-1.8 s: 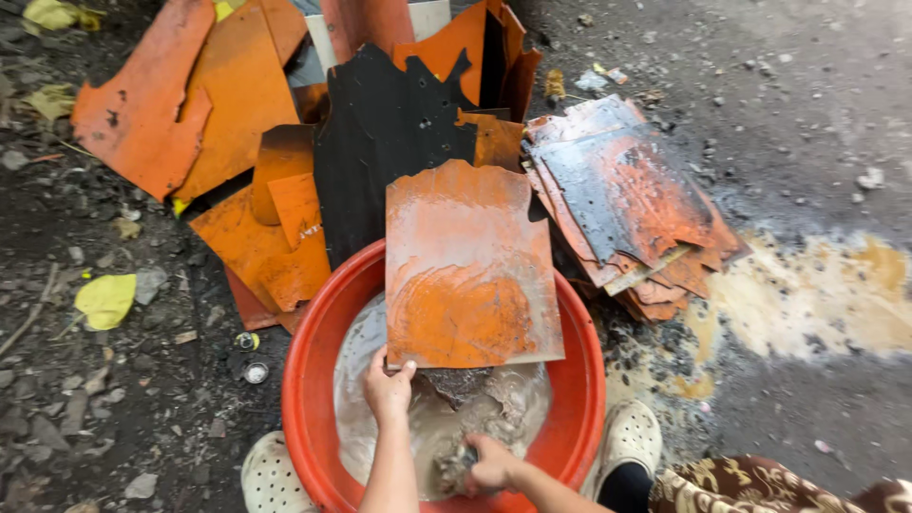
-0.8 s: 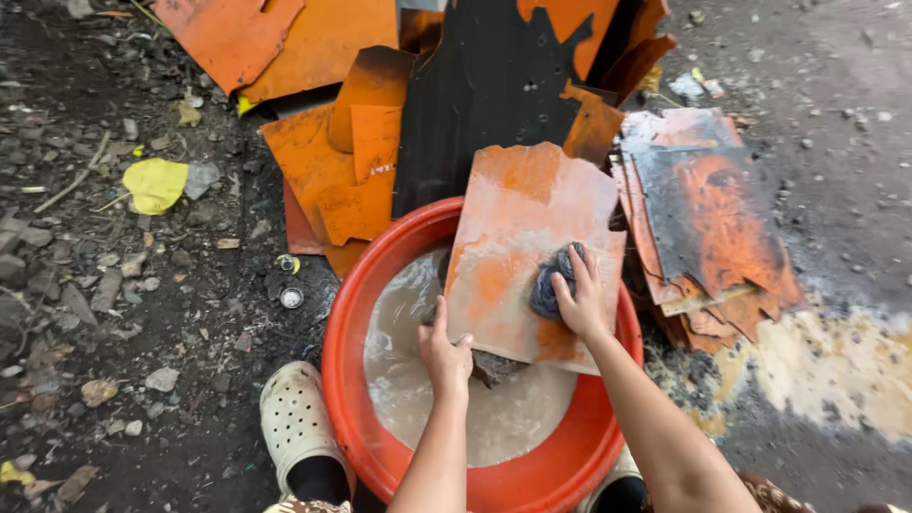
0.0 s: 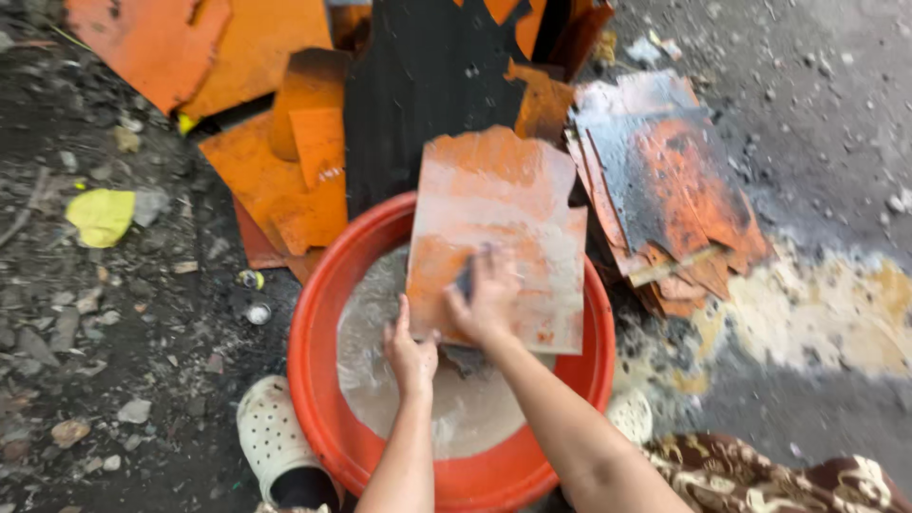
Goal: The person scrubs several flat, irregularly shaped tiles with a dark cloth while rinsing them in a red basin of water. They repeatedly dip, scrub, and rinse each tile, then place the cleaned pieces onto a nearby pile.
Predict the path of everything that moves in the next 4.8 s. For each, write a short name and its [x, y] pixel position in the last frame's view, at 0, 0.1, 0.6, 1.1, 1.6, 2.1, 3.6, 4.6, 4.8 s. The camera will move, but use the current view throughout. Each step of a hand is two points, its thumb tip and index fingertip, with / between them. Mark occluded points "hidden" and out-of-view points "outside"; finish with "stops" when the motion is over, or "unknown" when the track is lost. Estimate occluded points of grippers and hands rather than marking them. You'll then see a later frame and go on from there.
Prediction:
orange tile with dark gray back: [496, 239] [494, 236] [488, 236] [493, 243] [504, 240] [500, 236] [483, 230] [491, 250] [474, 241]
dark blue cloth: [472, 279] [447, 299] [469, 309] [467, 293] [446, 221] [478, 236] [460, 295] [433, 244] [547, 237]
left hand: [436, 335]/[399, 295] [432, 335]/[399, 295] [435, 335]/[395, 297] [439, 337]/[400, 297] [439, 337]/[402, 296] [438, 336]/[402, 297] [445, 320]/[394, 281] [476, 346]/[413, 272] [471, 341]/[408, 269]
right hand: [452, 289]/[482, 250] [444, 332]/[450, 288] [475, 337]/[466, 311] [479, 311]/[469, 285] [449, 236]/[442, 210] [478, 250]/[464, 230] [460, 309]/[468, 278] [438, 262]/[429, 237] [546, 243]/[539, 223]

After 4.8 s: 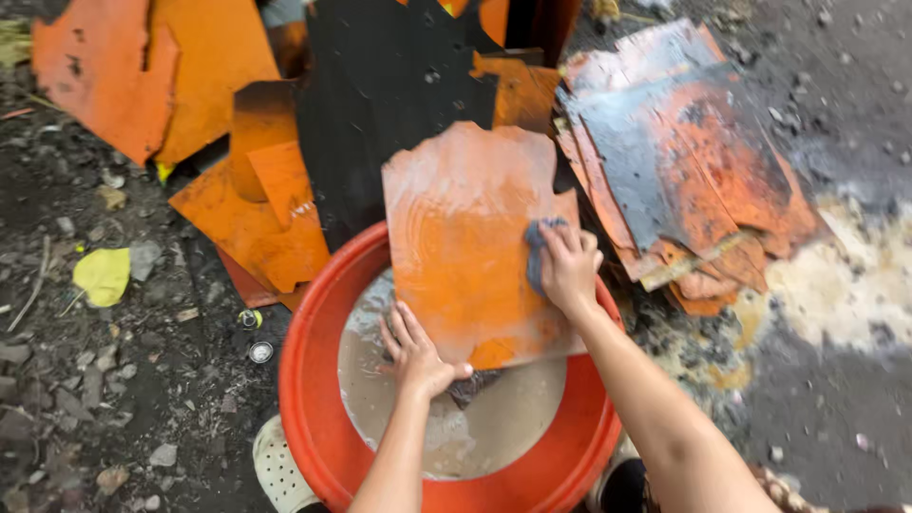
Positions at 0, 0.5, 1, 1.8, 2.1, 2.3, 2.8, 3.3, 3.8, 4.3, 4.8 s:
orange tile with dark gray back: [480, 248] [474, 251] [473, 247] [515, 279] [515, 295] [545, 248] [458, 291] [467, 266] stops
dark blue cloth: [543, 251] [557, 315] [560, 318] [623, 411] [662, 474] outside outside [541, 401] [498, 438] [446, 483] [521, 429]
left hand: [471, 375]/[397, 306] [474, 382]/[398, 310] [477, 383]/[401, 316] [495, 415]/[511, 359] [494, 434]/[516, 409] [472, 435]/[475, 420] [408, 368]/[397, 352] [395, 392]/[370, 386] [470, 435]/[463, 402] [424, 422]/[440, 421] [452, 370]/[453, 347]
right hand: [542, 258]/[531, 236] [558, 321]/[559, 294] [566, 324]/[564, 298] [624, 388]/[623, 382] [675, 453]/[667, 431] [661, 500]/[653, 469] [594, 503]/[588, 490] [537, 390]/[544, 366] [500, 422]/[501, 379] [452, 498]/[452, 481] [541, 377]/[550, 369]

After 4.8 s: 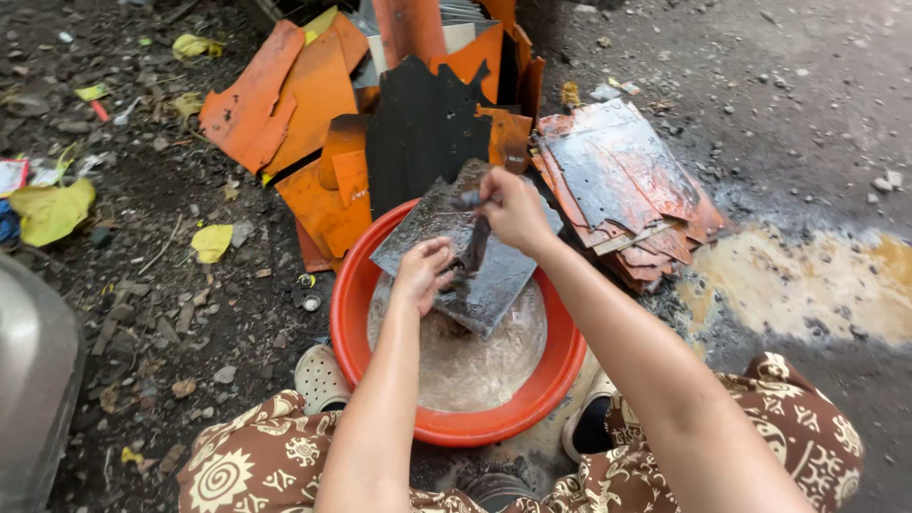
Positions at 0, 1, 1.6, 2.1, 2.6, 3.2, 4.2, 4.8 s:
dark blue cloth: [476, 239] [451, 247] [489, 236] [492, 249] [456, 258] [484, 256] [506, 272] [501, 180]
left hand: [445, 253]/[447, 243] [465, 307]/[397, 280] [464, 300]/[394, 277] [467, 302]/[391, 269] [465, 301]/[391, 285] [464, 302]/[394, 280] [463, 295]/[394, 284] [471, 293]/[401, 277]
right hand: [486, 205]/[489, 197] [458, 265]/[451, 238] [500, 251]/[487, 228] [499, 262]/[487, 246] [460, 272]/[448, 257] [498, 265]/[483, 247] [519, 279]/[507, 263] [499, 195]/[502, 178]

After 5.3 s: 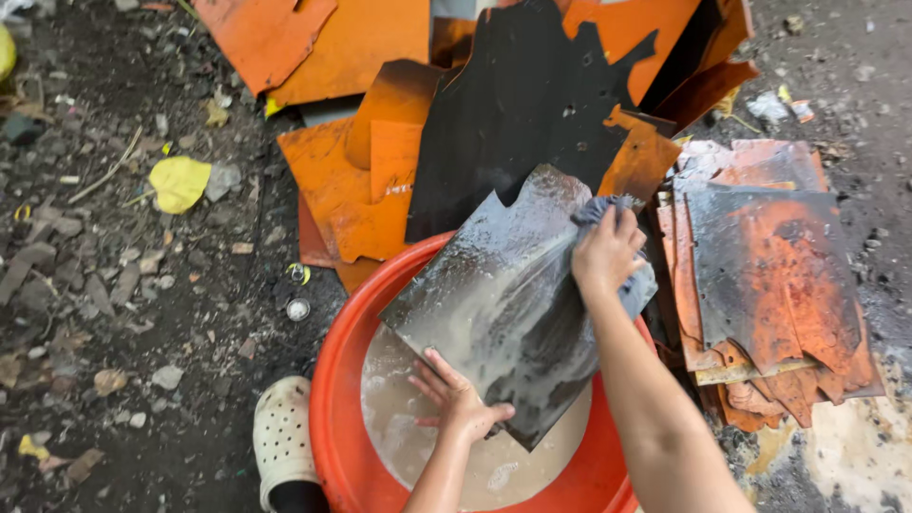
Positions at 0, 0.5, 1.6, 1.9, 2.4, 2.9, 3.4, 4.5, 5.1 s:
orange tile with dark gray back: [520, 304] [524, 301] [521, 284] [518, 279] [521, 286] [524, 303] [516, 302] [525, 294] [536, 289]
dark blue cloth: [598, 214] [554, 177] [462, 311] [444, 231] [463, 206] [543, 205] [569, 304] [505, 219] [492, 306]
left hand: [512, 414]/[424, 355] [518, 408]/[426, 354] [517, 401]/[426, 345] [515, 402]/[422, 348] [515, 404]/[426, 347] [512, 410]/[427, 346] [509, 410]/[424, 347] [510, 409]/[425, 345] [513, 401]/[430, 335]
right hand: [592, 232]/[608, 212] [551, 196]/[561, 170] [487, 334]/[464, 316] [450, 259]/[453, 228] [462, 225]/[468, 193] [574, 177]/[573, 165] [592, 267]/[595, 265] [497, 227]/[497, 213] [471, 338]/[446, 332]

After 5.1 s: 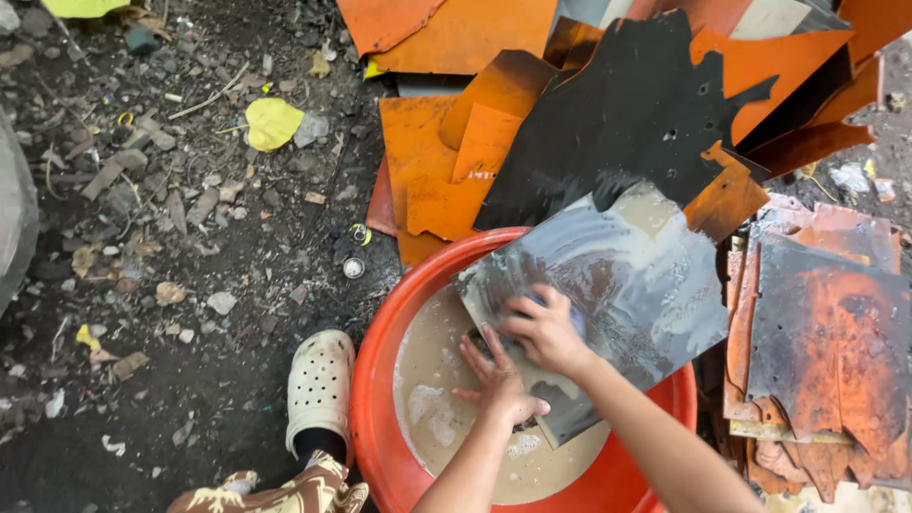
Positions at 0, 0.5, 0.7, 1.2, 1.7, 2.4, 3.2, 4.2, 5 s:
orange tile with dark gray back: [593, 306] [584, 318] [573, 304] [564, 304] [554, 305] [559, 304] [577, 312] stops
dark blue cloth: [549, 313] [610, 266] [590, 276] [542, 299] [550, 378] [561, 497] [642, 443] [617, 428] [587, 423]
left hand: [550, 412]/[479, 330] [547, 410]/[469, 334] [546, 412]/[468, 336] [547, 408]/[464, 334] [538, 410]/[461, 340] [527, 440]/[500, 373] [664, 413]/[669, 396] [622, 377]/[631, 372] [584, 336]/[592, 329]
right hand: [521, 341]/[499, 329] [607, 264]/[610, 249] [522, 289]/[520, 272] [552, 312]/[550, 298] [614, 320]/[618, 302] [567, 476]/[574, 465] [704, 443]/[712, 405] [637, 463]/[679, 419] [681, 473]/[683, 456]

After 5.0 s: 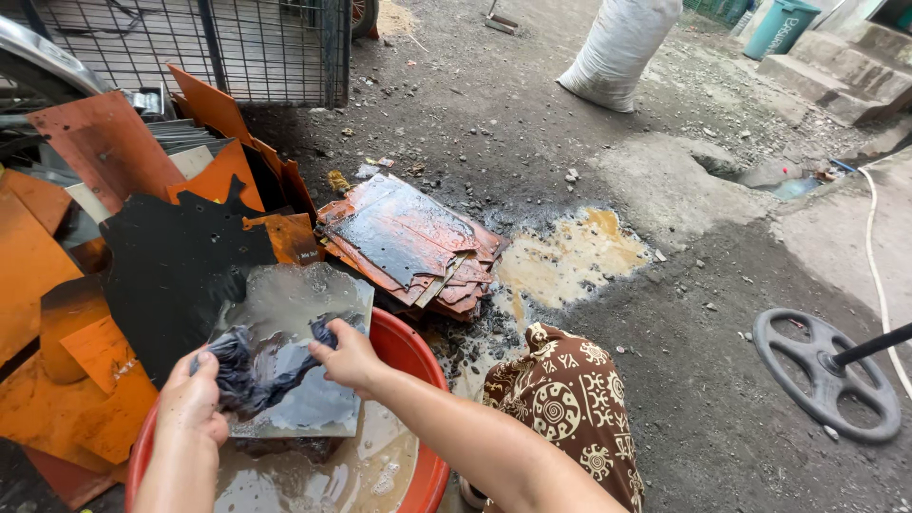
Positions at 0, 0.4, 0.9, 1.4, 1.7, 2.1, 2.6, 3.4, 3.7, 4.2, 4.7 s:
orange tile with dark gray back: [289, 352] [289, 352] [289, 352] [289, 352] [289, 352] [289, 352] [280, 365] [299, 341] [299, 355] [293, 369] [280, 380]
dark blue cloth: [259, 382] [254, 390] [255, 375] [268, 385] [270, 391] [243, 406] [253, 385] [170, 391] [284, 417] [199, 403] [221, 305]
left hand: [205, 350]/[213, 344] [187, 355]/[196, 348] [177, 341]/[174, 335] [215, 334]/[214, 330] [259, 353]/[240, 339] [250, 369]/[234, 356] [271, 408]/[256, 377] [210, 395]/[196, 384] [311, 398]/[300, 382] [237, 382]/[224, 364] [251, 300]/[245, 288]
right hand: [307, 345]/[314, 339] [333, 316]/[336, 315] [363, 299]/[363, 299] [334, 317]/[336, 304] [281, 368]/[271, 333] [267, 361]/[258, 348] [329, 398]/[339, 395] [332, 381]/[331, 367] stops

